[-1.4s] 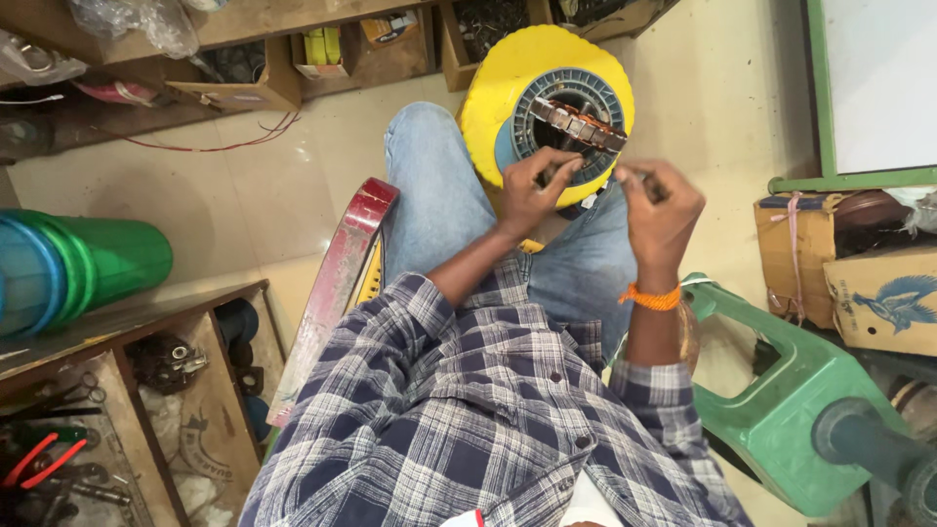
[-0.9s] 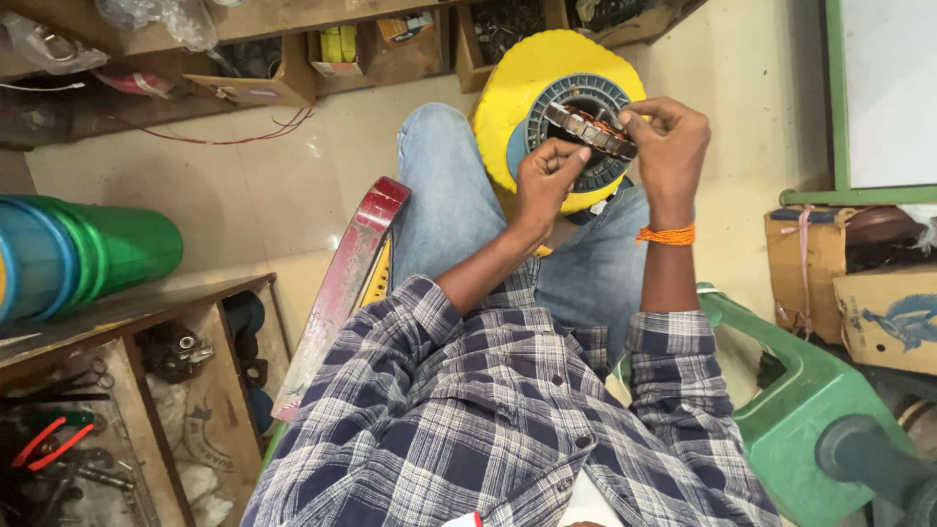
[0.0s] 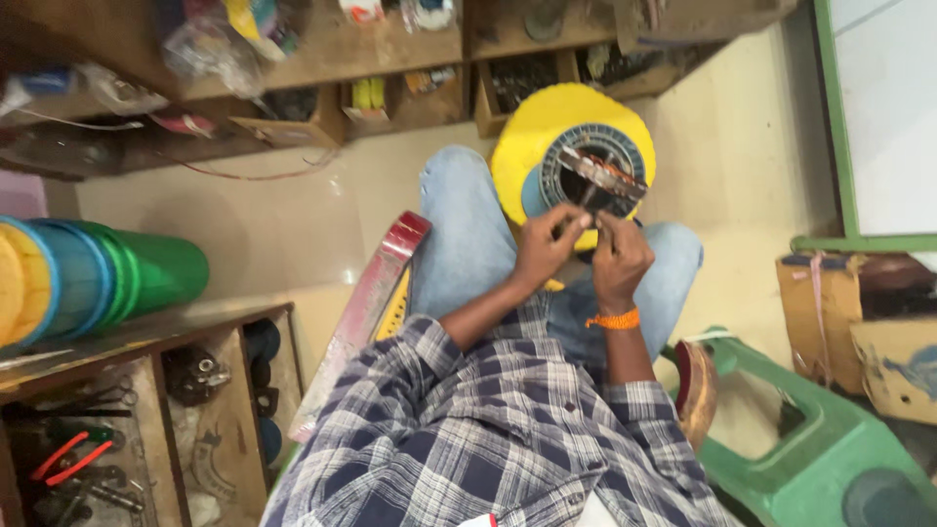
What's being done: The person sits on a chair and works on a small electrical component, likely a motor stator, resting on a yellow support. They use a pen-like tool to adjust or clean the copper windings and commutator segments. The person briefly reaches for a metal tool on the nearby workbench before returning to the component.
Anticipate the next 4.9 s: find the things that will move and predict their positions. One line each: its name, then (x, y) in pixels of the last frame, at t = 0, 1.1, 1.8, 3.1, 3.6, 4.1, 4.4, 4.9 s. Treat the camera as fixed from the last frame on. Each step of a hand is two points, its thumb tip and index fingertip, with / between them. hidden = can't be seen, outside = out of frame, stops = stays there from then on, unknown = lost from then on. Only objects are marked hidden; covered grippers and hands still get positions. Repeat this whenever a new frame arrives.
silver ballpoint pen with blue end: hidden outside (565, 286) (709, 274) (680, 239) (675, 240) (679, 235) (637, 257)
blue pen cap: hidden hidden (519, 284) hidden hidden hidden hidden (567, 228)
left hand: (587, 220)/(584, 216) outside (528, 298)/(533, 282) (581, 218)/(597, 180) (609, 210)/(614, 181) (609, 208)/(617, 179) (609, 206)/(616, 178) (597, 236)/(611, 151)
right hand: (602, 223)/(603, 216) (597, 281)/(594, 280) (559, 266)/(534, 264) (676, 250)/(682, 236) (636, 218)/(646, 210) (638, 220)/(643, 214) (640, 218)/(643, 211) (593, 243)/(606, 230)

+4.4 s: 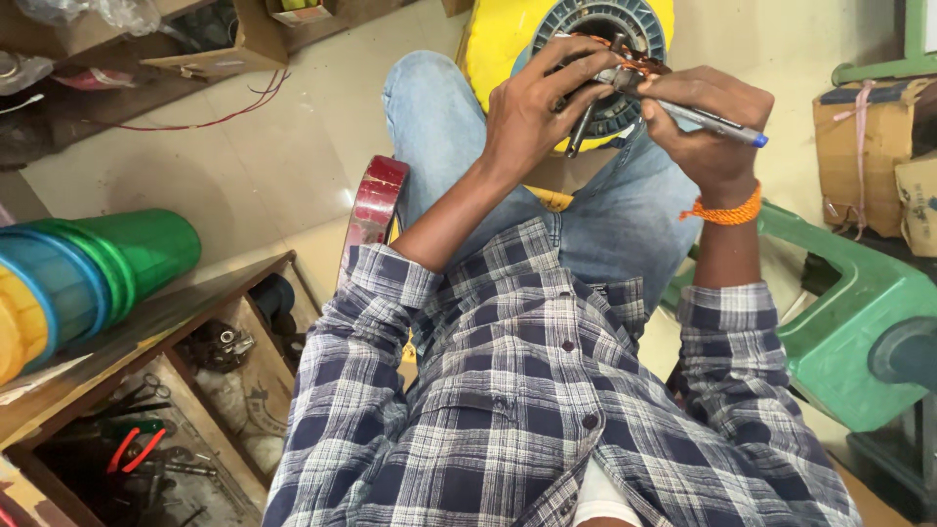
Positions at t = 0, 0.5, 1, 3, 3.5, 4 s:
silver ballpoint pen with blue end: (697, 117) (647, 157) (603, 140) hidden hidden hidden
left hand: (606, 92)/(613, 54) (596, 135)/(604, 21) (568, 152)/(607, 45) outside (529, 122)/(586, 109) (559, 114)/(553, 105)
right hand: (647, 102)/(650, 92) (591, 149)/(606, 128) (566, 150)/(571, 125) (588, 128)/(595, 111) (573, 129)/(580, 125) (608, 109)/(611, 102)

